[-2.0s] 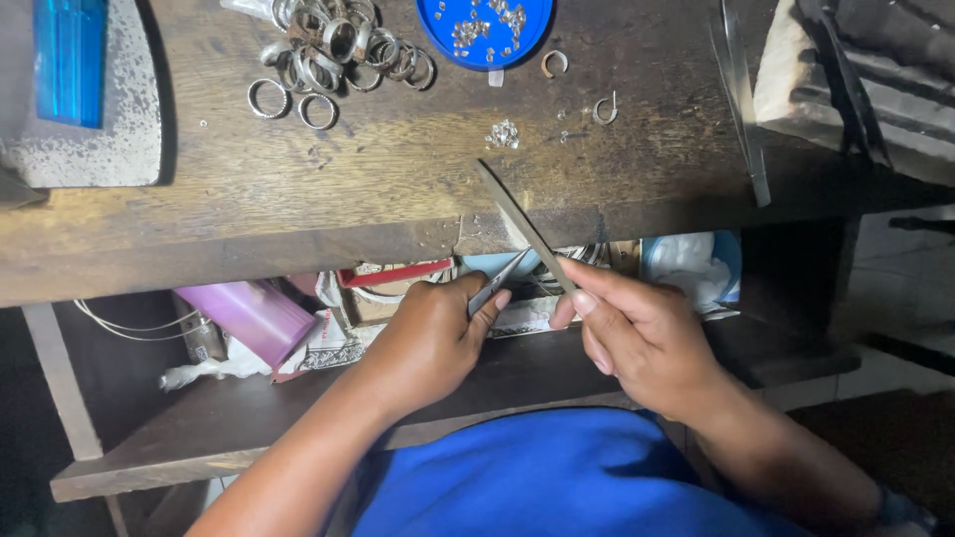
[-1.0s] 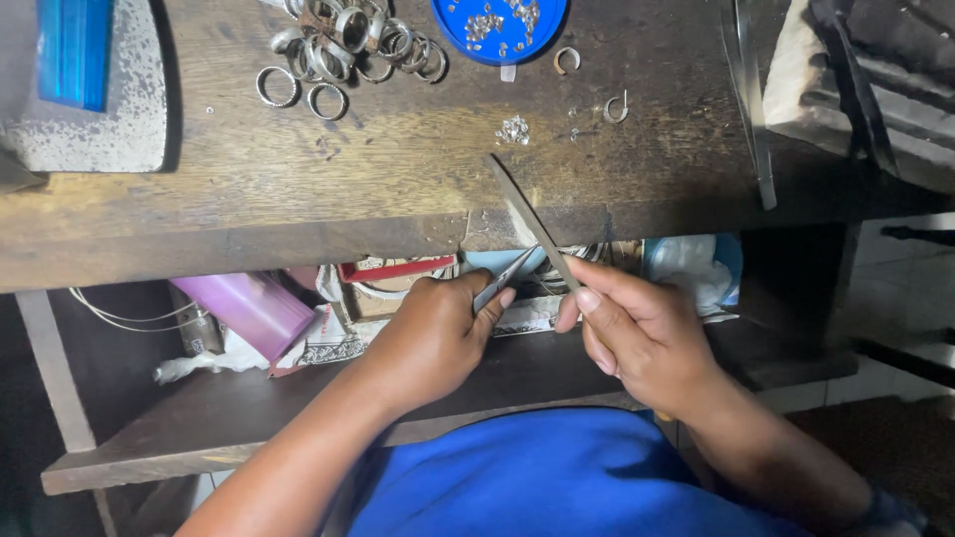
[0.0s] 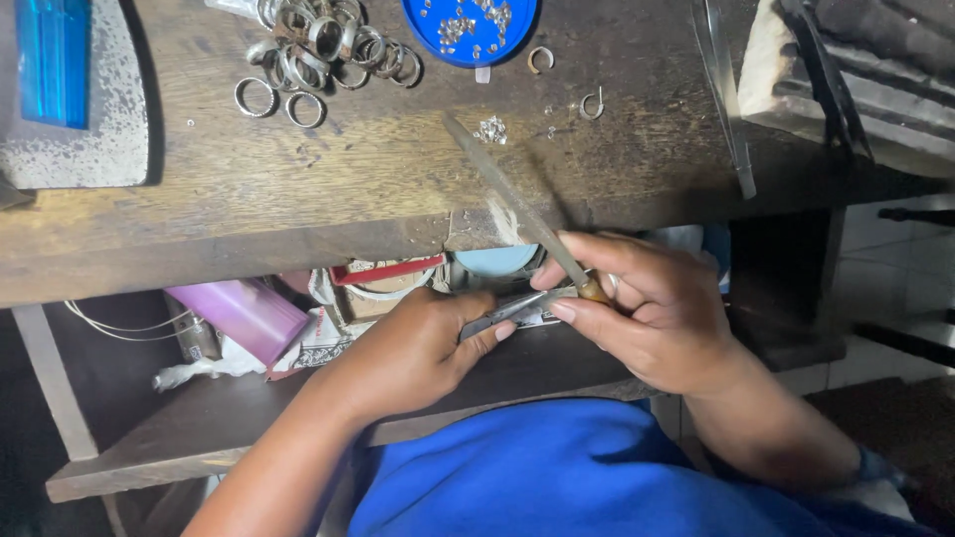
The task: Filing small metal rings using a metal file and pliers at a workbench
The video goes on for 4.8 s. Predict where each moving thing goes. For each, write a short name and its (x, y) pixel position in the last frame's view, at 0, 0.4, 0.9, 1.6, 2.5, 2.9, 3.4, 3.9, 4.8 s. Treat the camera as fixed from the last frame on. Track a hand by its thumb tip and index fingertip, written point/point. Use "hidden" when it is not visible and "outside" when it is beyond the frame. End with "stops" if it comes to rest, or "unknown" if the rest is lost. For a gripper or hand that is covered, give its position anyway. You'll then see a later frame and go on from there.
metal file with yellow handle: (549, 242) (557, 237) (553, 237) (555, 234) (585, 308) (561, 293) (568, 299) (588, 288) (552, 243)
needle-nose pliers: (492, 316) (493, 325) (492, 325) (495, 324) (479, 289) (480, 290) (480, 288) (480, 288) (497, 323)
left hand: (510, 334)/(488, 339) (510, 343)/(492, 343) (509, 342)/(478, 348) (510, 344)/(497, 337) (503, 294)/(470, 321) (501, 295)/(476, 319) (501, 294)/(473, 320) (499, 293)/(470, 321) (514, 339)/(491, 343)
right hand: (556, 306)/(561, 236) (552, 298)/(551, 267) (554, 313)/(563, 236) (553, 306)/(568, 235) (616, 345)/(590, 302) (588, 332)/(567, 287) (597, 336)/(575, 294) (616, 326)/(597, 283) (556, 304)/(551, 270)

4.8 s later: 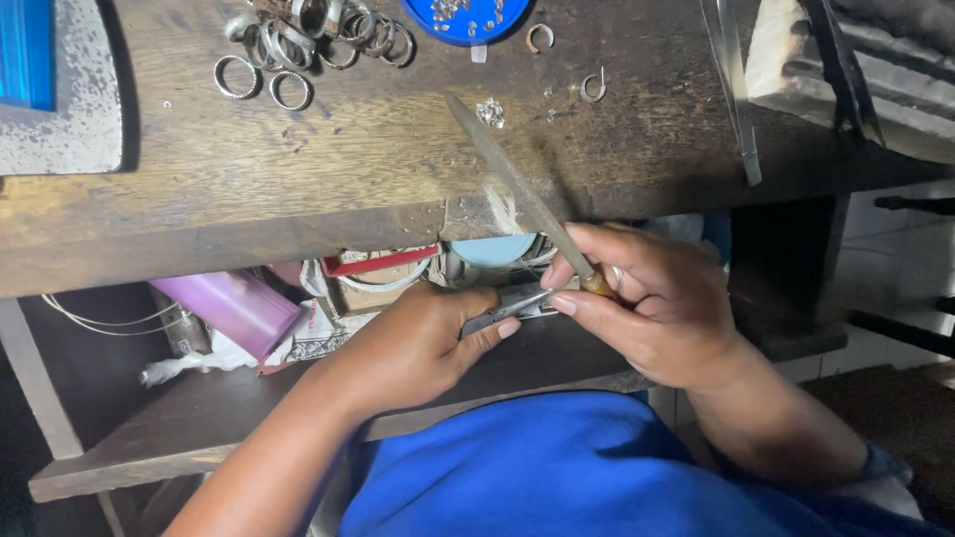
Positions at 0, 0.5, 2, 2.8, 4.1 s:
metal file with yellow handle: (554, 230) (561, 221) (572, 288) (604, 274) (551, 218)
needle-nose pliers: (495, 313) (497, 315) (477, 278) (473, 277) (488, 313)
left hand: (514, 331)/(490, 334) (515, 334)/(496, 330) (496, 282)/(469, 305) (493, 281)/(462, 307) (510, 332)/(489, 330)
right hand: (558, 294)/(552, 258) (556, 294)/(567, 226) (603, 328)/(580, 283) (632, 314)/(615, 268) (548, 300)/(557, 221)

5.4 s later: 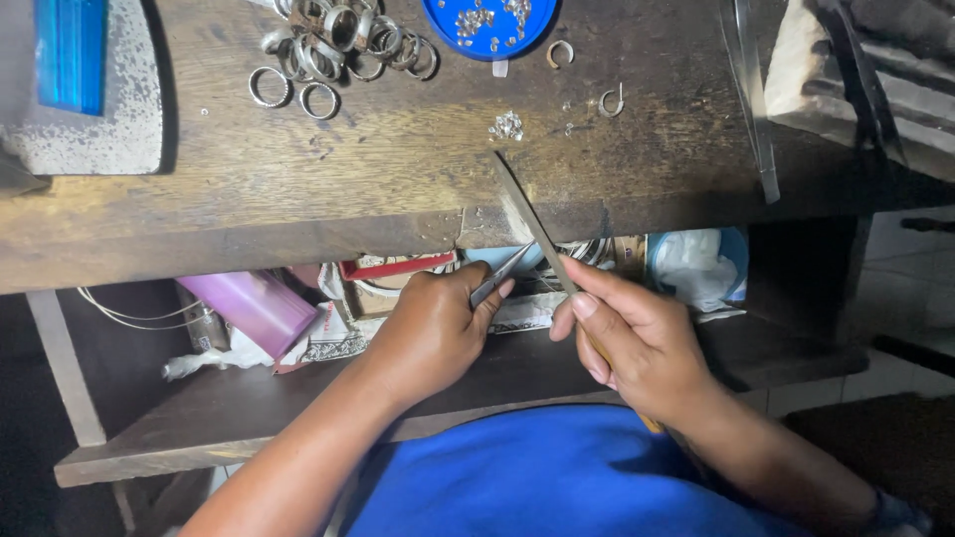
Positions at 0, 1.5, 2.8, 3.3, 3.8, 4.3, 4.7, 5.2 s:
metal file with yellow handle: (561, 270) (595, 314) (590, 300) (577, 306) (569, 295) (617, 313) (598, 326) (582, 306)
right hand: (582, 308)/(566, 256) (621, 351)/(602, 302) (614, 339)/(596, 287) (601, 345)/(578, 295) (585, 318)/(563, 269) (636, 343)/(616, 288) (619, 351)/(594, 304) (601, 335)/(579, 287)

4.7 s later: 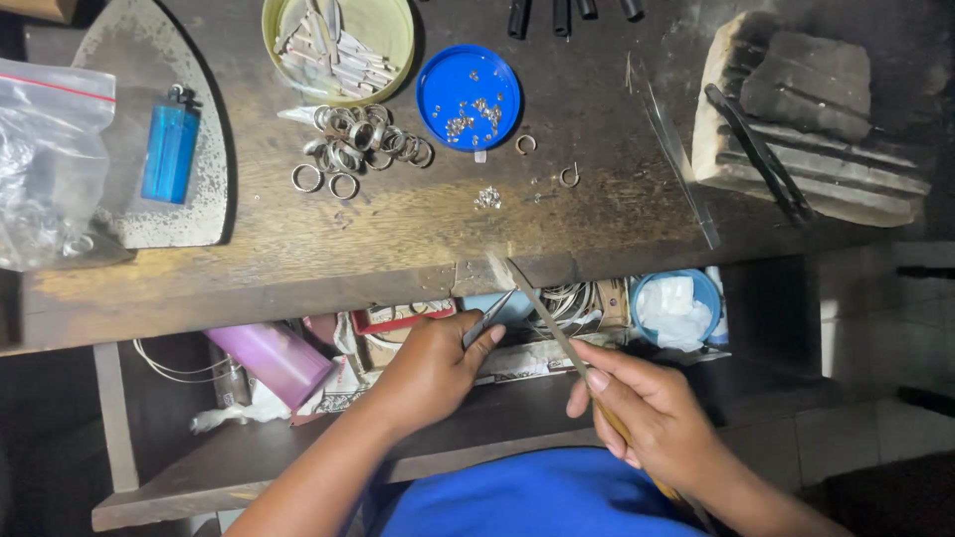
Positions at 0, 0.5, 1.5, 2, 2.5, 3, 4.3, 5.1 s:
metal file with yellow handle: (575, 359) (557, 341) (563, 339) (543, 318) (542, 264) (544, 291) (563, 280) (576, 345)
needle-nose pliers: (477, 328) (479, 326) (480, 329) (479, 328) (492, 353) (494, 358) (477, 330) (476, 326)
left hand: (501, 331)/(470, 357) (498, 331)/(472, 357) (496, 331)/(479, 348) (496, 331)/(477, 350) (509, 362)/(485, 367) (495, 371)/(477, 372) (493, 337)/(473, 352) (492, 330)/(466, 353)
right hand: (594, 381)/(569, 340) (576, 365)/(554, 324) (583, 359)/(560, 323) (561, 342)/(540, 305) (542, 337)/(550, 257) (550, 358)/(555, 284) (565, 341)/(570, 272) (602, 372)/(578, 334)

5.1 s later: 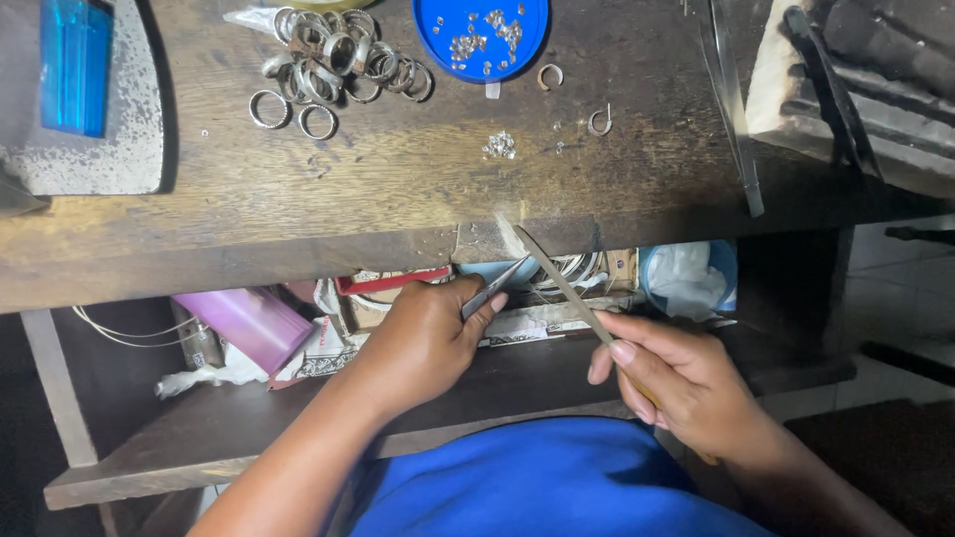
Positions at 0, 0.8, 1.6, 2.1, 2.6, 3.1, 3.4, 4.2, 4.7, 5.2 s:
metal file with yellow handle: (594, 324) (559, 263) (570, 242) (578, 324) (567, 308) (602, 304) (596, 278) (567, 268) (581, 246) (567, 304)
needle-nose pliers: (480, 297) (496, 331) (490, 310) (483, 299) (484, 298) (479, 299) (494, 328) (500, 341) (480, 308) (480, 298)
left hand: (498, 302)/(468, 326) (517, 348)/(492, 350) (506, 323)/(488, 331) (502, 302)/(472, 327) (504, 303)/(476, 328) (491, 303)/(472, 313) (492, 343)/(475, 336) (520, 357)/(495, 351) (500, 314)/(469, 329) (497, 303)/(474, 319)
right hand: (621, 354)/(597, 311) (558, 320)/(564, 253) (563, 308)/(577, 227) (605, 356)/(577, 310) (588, 338)/(565, 295) (624, 333)/(605, 291) (578, 327)/(574, 279) (562, 329)/(579, 267) (571, 312)/(590, 238) (586, 328)/(562, 278)

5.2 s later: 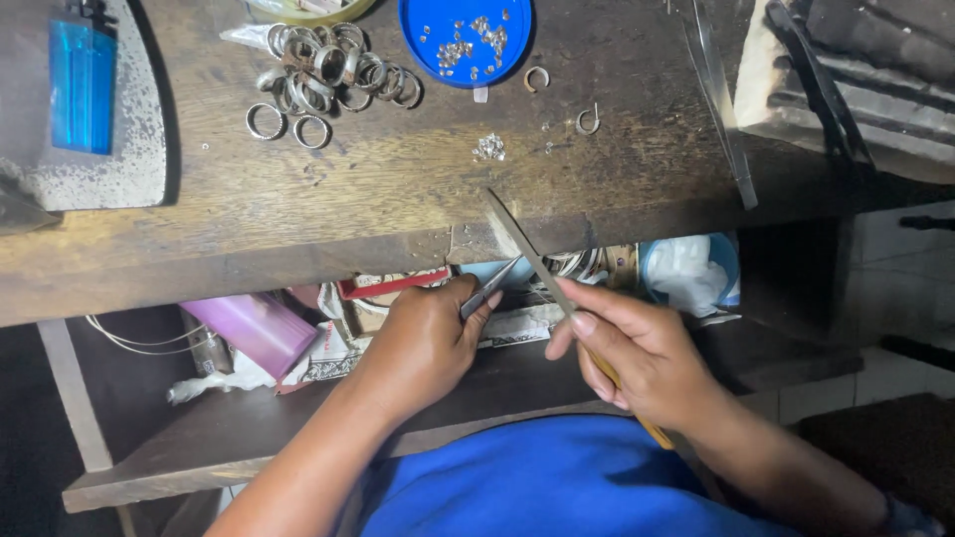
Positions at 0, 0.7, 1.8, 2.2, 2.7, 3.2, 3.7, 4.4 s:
metal file with yellow handle: (563, 301) (573, 309) (558, 285) (644, 322) (554, 273) (571, 248) stops
needle-nose pliers: (477, 298) (480, 298) (477, 298) (473, 302) (492, 343) stops
left hand: (494, 302)/(472, 318) (498, 300)/(471, 323) (497, 301)/(475, 322) (494, 305)/(469, 331) (517, 358)/(486, 360) (515, 359)/(484, 362) (516, 362)/(502, 353) (511, 357)/(503, 345)
right hand: (581, 325)/(557, 276) (590, 332)/(567, 288) (581, 309)/(556, 264) (663, 351)/(643, 302) (553, 336)/(559, 254) (561, 338)/(586, 240) (557, 338)/(576, 239) (559, 335)/(578, 239)

